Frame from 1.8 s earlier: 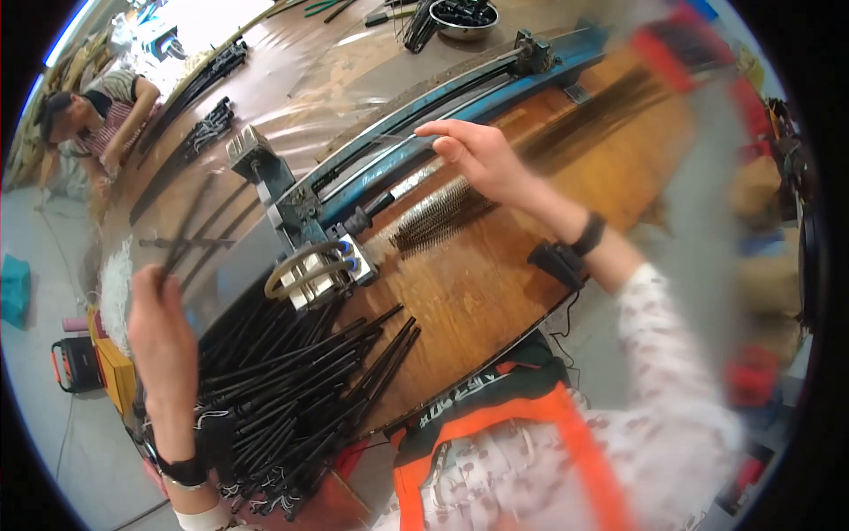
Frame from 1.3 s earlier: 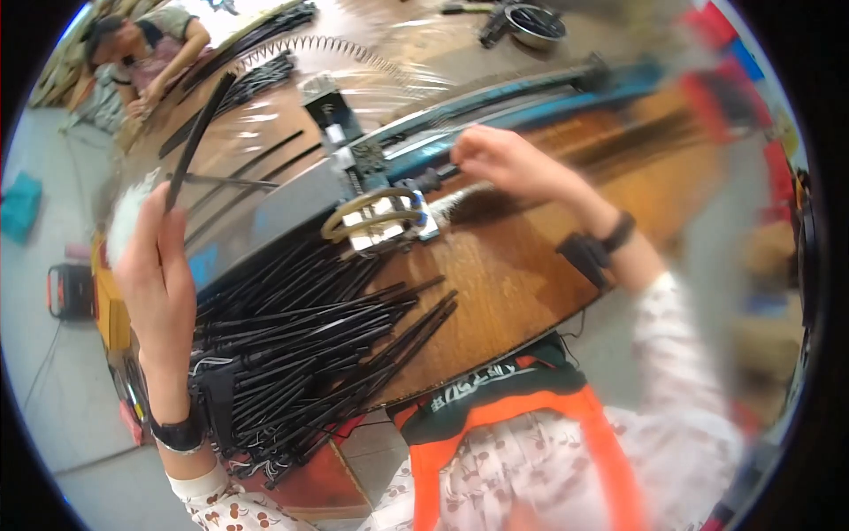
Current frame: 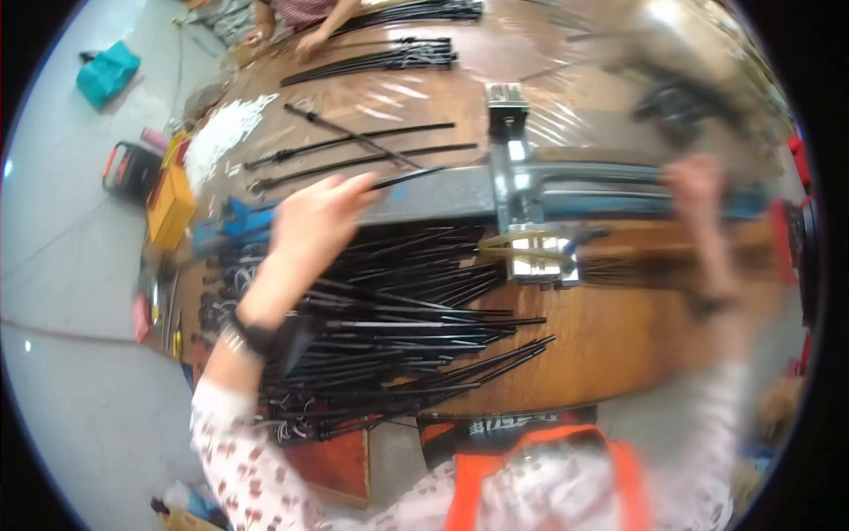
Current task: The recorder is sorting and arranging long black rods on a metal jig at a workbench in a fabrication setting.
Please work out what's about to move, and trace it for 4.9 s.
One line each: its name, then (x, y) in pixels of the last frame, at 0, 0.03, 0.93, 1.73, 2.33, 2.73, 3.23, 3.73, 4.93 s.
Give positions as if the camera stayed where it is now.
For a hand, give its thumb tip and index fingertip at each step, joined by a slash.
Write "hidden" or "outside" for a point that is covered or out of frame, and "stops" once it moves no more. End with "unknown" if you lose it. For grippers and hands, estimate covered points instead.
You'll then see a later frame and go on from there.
black umbrella shaft rod: (325, 199) (333, 203) (366, 190) (379, 184) (360, 162) stops
left hand: (362, 198)/(367, 180) (385, 195)/(391, 178) (481, 180)/(469, 180) (488, 175)/(473, 176) (398, 129)/(374, 88) (473, 180)/(434, 129) (639, 423)/(670, 404) (513, 292)/(518, 265) (608, 405)/(611, 368)
right hand: (666, 169)/(663, 168) (676, 172)/(675, 170) (665, 203)/(659, 187) (593, 243)/(590, 227) (490, 382)/(486, 330) (472, 429)/(464, 373) (459, 405)/(439, 388) (526, 338)/(539, 287) (659, 239)/(615, 250)

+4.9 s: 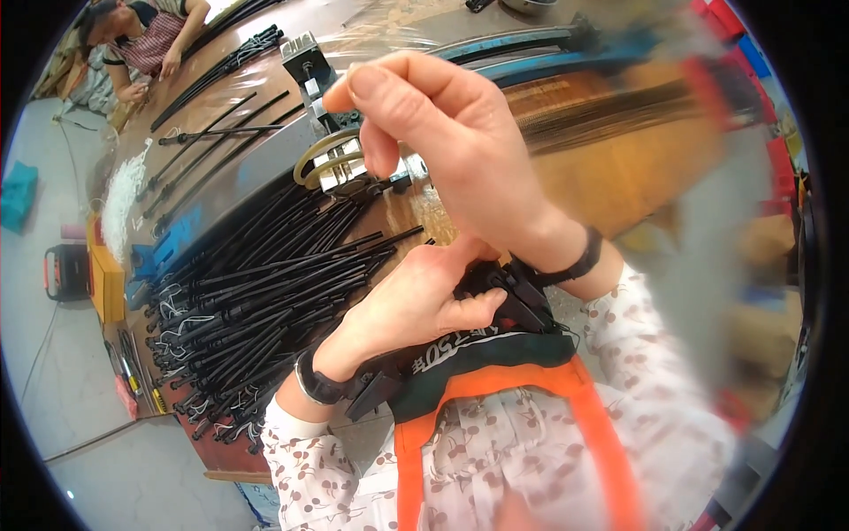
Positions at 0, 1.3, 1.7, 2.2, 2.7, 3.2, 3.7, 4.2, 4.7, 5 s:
black umbrella shaft rod: hidden hidden hidden hidden (296, 352) (301, 314) (360, 235) (321, 111) (305, 141) (263, 172)
long coil spring: hidden hidden hidden hidden hidden hidden (604, 155) (591, 95) (560, 123) (543, 113)
small dark cap: hidden hidden (207, 337) (126, 360) hidden hidden hidden hidden hidden hidden
left hand: (500, 295)/(488, 253) (509, 319)/(514, 294) (197, 336)/(199, 324) (113, 357)/(115, 355) (335, 340)/(323, 338) (369, 279)/(364, 266) (409, 231)/(410, 212) (375, 111)/(400, 81) (323, 148)/(347, 112) (267, 171)/(285, 133)
right hand: (357, 78)/(337, 120) (424, 152)/(369, 204) (535, 127)/(507, 153) (486, 215)/(489, 213) (476, 175)/(462, 167) (454, 222)/(441, 213) (476, 212)/(455, 183) (524, 94)/(532, 62) (482, 122)/(480, 77) (461, 128)/(457, 86)

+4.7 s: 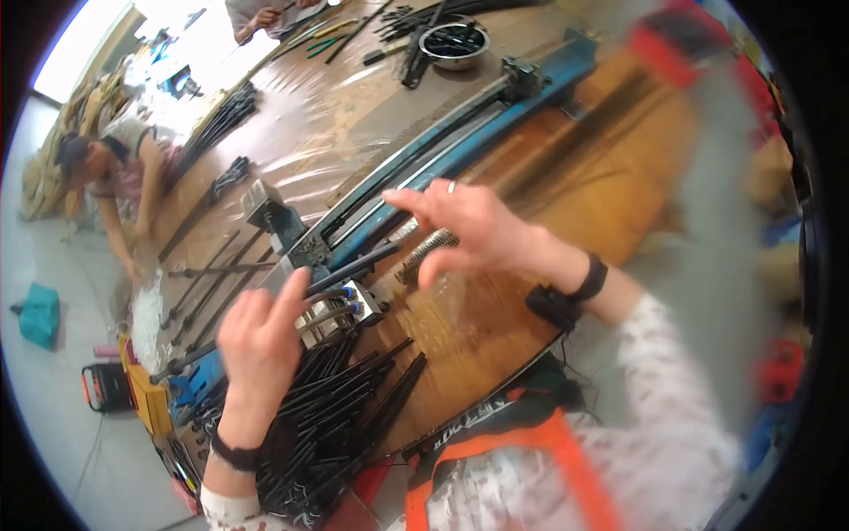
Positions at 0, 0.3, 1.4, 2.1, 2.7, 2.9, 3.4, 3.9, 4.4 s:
black umbrella shaft rod: (272, 308) (249, 339) (188, 412) (223, 326) (234, 324) (238, 317) (238, 308) (225, 309) (225, 309)
black umbrella shaft rod: hidden hidden hidden hidden hidden hidden hidden (317, 402) (290, 396)
long coil spring: (497, 212) (472, 217) (211, 242) (389, 164) hidden hidden hidden hidden hidden
left hand: (288, 310)/(295, 279) (251, 339)/(251, 312) (186, 403)/(175, 393) (274, 276)/(274, 268) (278, 274)/(274, 282) (278, 272)/(271, 283) (277, 269)/(268, 276) (342, 386)/(331, 387) (340, 369)/(335, 360)
right hand: (421, 239)/(402, 201) (398, 260)/(378, 227) (272, 278)/(276, 272) (477, 101)/(476, 98) (444, 208)/(425, 202) (425, 233)/(413, 214) (418, 252)/(405, 235) (438, 273)/(427, 272) (423, 306)/(422, 299)

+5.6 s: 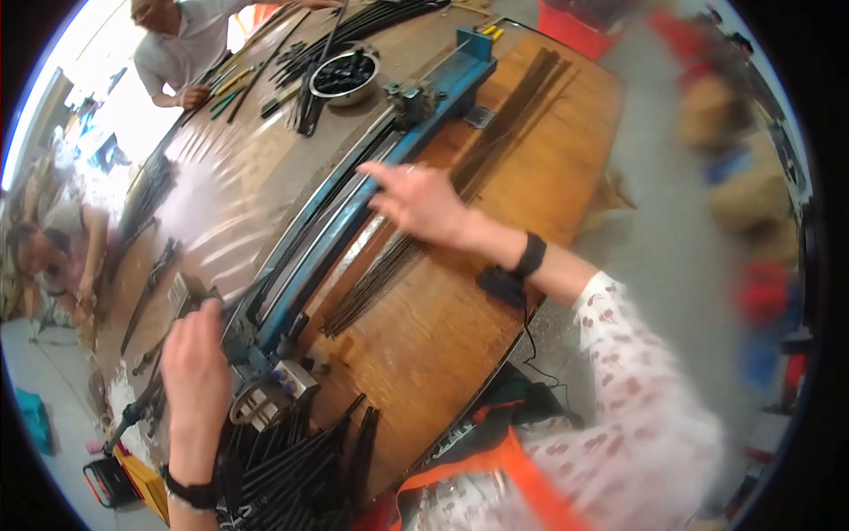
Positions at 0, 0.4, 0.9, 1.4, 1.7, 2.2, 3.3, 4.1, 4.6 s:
black umbrella shaft rod: (186, 352) (157, 424) (190, 448) (124, 478) (152, 493) (157, 497) (178, 416) (185, 389) (172, 401)
long coil spring: (424, 186) (338, 249) (338, 287) (107, 263) (112, 301) (179, 309) hidden hidden hidden
black valve lever: (295, 329) (295, 329) (295, 329) (295, 329) (295, 329) (295, 329) hidden (291, 326) (317, 300)
left hand: (208, 336)/(212, 301) (202, 380)/(197, 347) (216, 415)/(211, 380) (128, 458)/(116, 449) (160, 475)/(151, 467) (171, 461)/(160, 453) (233, 339)/(228, 337) (224, 339)/(219, 350) (228, 398)/(223, 396)
right hand: (374, 208)/(360, 164) (348, 251)/(312, 252) (279, 320)/(247, 307) (203, 335)/(201, 326) (198, 337)/(198, 328) (252, 288)/(248, 290) (407, 120)/(391, 117) (331, 303)/(315, 297) (365, 310)/(357, 311)

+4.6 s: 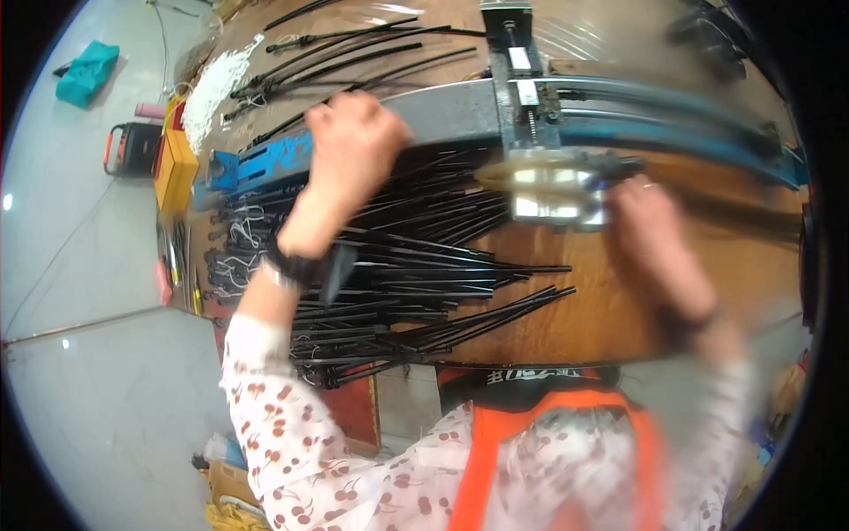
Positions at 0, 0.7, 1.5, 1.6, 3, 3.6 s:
black umbrella shaft rod: (352, 89) (385, 79) hidden hidden hidden hidden
black umbrella shaft rod: hidden (454, 250) (567, 101) (587, 110) (208, 183) (330, 104)
long coil spring: hidden (733, 251) (757, 224) (759, 223) outside (638, 85)
left hand: (400, 144)/(396, 138) (539, 262)/(531, 252) (588, 111)/(651, 99) (600, 131)/(660, 121) (224, 172)/(218, 129) (474, 83)/(483, 72)
right hand: (619, 211)/(614, 205) (598, 263)/(595, 240) (698, 161)/(717, 128) (693, 168)/(716, 132) (461, 73)/(468, 65) (745, 124)/(744, 121)

